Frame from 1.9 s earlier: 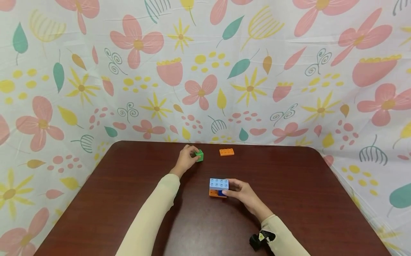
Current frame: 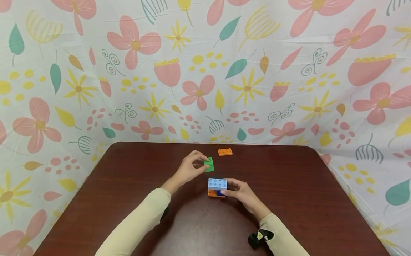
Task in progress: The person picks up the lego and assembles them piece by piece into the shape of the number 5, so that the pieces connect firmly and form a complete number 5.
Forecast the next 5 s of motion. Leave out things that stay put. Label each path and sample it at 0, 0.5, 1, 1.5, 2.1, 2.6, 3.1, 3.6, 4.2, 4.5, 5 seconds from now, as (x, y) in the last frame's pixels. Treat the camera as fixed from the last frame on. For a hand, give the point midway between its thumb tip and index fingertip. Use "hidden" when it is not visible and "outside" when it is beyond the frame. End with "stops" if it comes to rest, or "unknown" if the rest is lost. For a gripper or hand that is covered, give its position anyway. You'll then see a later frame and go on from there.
green square lego brick: (209, 164) (212, 171) (211, 177) stops
left hand: (216, 165) (219, 172) (218, 178) stops

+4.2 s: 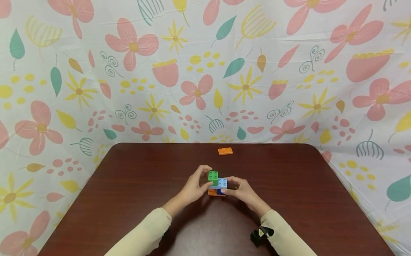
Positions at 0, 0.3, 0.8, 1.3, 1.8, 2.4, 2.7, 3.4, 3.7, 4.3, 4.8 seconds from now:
right hand: (228, 185) (228, 186) (228, 185) (235, 182) (236, 163) (237, 150) (236, 148) (230, 152) (230, 153) (232, 157) (232, 157)

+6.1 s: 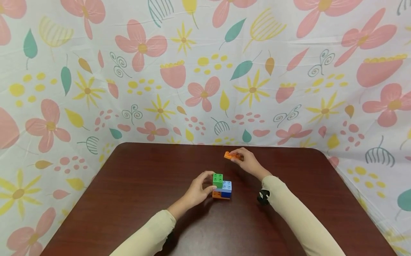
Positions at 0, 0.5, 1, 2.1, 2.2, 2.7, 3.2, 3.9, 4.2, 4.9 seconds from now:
flat orange lego plate: (232, 156) (233, 157) (231, 162) (228, 172) (227, 173) (225, 175) stops
right hand: (237, 157) (238, 159) (236, 164) (232, 175) (231, 176) (230, 179) (227, 180) stops

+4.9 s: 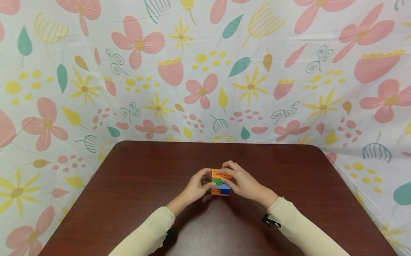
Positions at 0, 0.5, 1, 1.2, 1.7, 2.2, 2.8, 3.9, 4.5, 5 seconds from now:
green square lego brick: (216, 181) (217, 181) (217, 181) (217, 181) (218, 181) (218, 181) (217, 179) (215, 167) stops
flat orange lego plate: (222, 174) (222, 174) (222, 174) (222, 174) (222, 174) (222, 174) (221, 171) (219, 159) stops
left hand: (222, 177) (222, 178) (221, 178) (221, 175) (222, 172) (223, 173) (222, 171) (220, 159) stops
right hand: (225, 178) (227, 176) (232, 176) (234, 176) (234, 180) (233, 185) (233, 184) (232, 177) stops

